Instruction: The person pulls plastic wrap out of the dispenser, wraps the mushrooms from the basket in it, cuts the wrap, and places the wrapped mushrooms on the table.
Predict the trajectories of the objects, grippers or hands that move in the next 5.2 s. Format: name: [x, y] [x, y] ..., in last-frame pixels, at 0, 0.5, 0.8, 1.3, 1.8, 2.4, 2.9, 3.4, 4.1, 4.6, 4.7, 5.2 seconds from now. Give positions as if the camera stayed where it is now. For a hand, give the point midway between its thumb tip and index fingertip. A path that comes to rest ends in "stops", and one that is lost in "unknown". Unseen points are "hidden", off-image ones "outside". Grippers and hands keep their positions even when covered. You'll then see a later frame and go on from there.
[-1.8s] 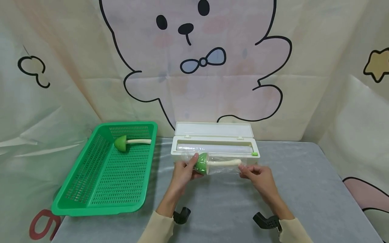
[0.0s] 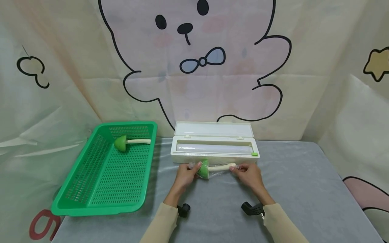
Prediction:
green slide cutter of the wrap dispenser: [255, 154] [255, 154] [255, 154] [255, 154] [255, 154] [252, 153] [250, 153] [250, 153] [238, 153] [225, 152] [223, 153] [216, 153]
left hand: [203, 168] [198, 165] [194, 160] [227, 148] [250, 150] [260, 157] [255, 157] [253, 158] [245, 154] [232, 154] [228, 153] [223, 153]
right hand: [237, 172] [254, 163] [257, 153] [252, 155] [253, 155] [257, 155] [259, 155] [259, 155] [255, 156] stops

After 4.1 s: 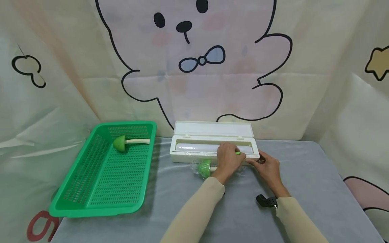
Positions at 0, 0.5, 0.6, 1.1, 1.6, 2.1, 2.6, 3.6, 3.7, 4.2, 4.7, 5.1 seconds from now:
clear plastic wrap sheet: [204, 169] [204, 169] [204, 169] [204, 169] [204, 169] [204, 169] [204, 169] [204, 169] [204, 169] [221, 172] [220, 169] [220, 168]
green slide cutter of the wrap dispenser: [238, 153] [225, 152] [222, 153] [216, 152] [204, 151] [196, 151] [194, 152] [173, 151] stops
left hand: [245, 154] [232, 153] [228, 153] [223, 153] [211, 152] [192, 146] [187, 147] [179, 152] [184, 158] [209, 172] [204, 169] [206, 170]
right hand: [255, 155] [256, 155] [255, 155] [254, 155] [254, 156] [255, 156] [255, 156] [255, 156] [255, 156] [257, 155] [254, 166] [244, 166]

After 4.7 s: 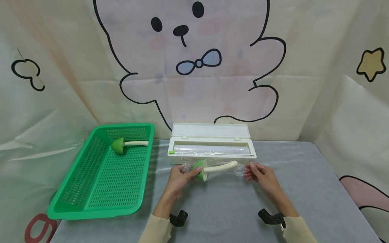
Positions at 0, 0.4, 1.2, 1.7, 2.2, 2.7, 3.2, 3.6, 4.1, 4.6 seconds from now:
green-capped toy mushroom: [213, 169] [214, 169] [215, 168] [215, 174] [216, 174] [213, 177] [214, 175] [210, 177] stops
clear plastic wrap sheet: [217, 169] [217, 167] [218, 168] [218, 174] [218, 174] [215, 178] [214, 176] [211, 177] stops
left hand: [202, 170] [204, 170] [202, 160] [207, 162] [212, 164] [209, 163] [210, 165] [205, 164] [200, 164] [206, 168]
right hand: [251, 166] [241, 166] [238, 164] [234, 166] [232, 165] [224, 174] [226, 168] [227, 178] [221, 178] [224, 176]

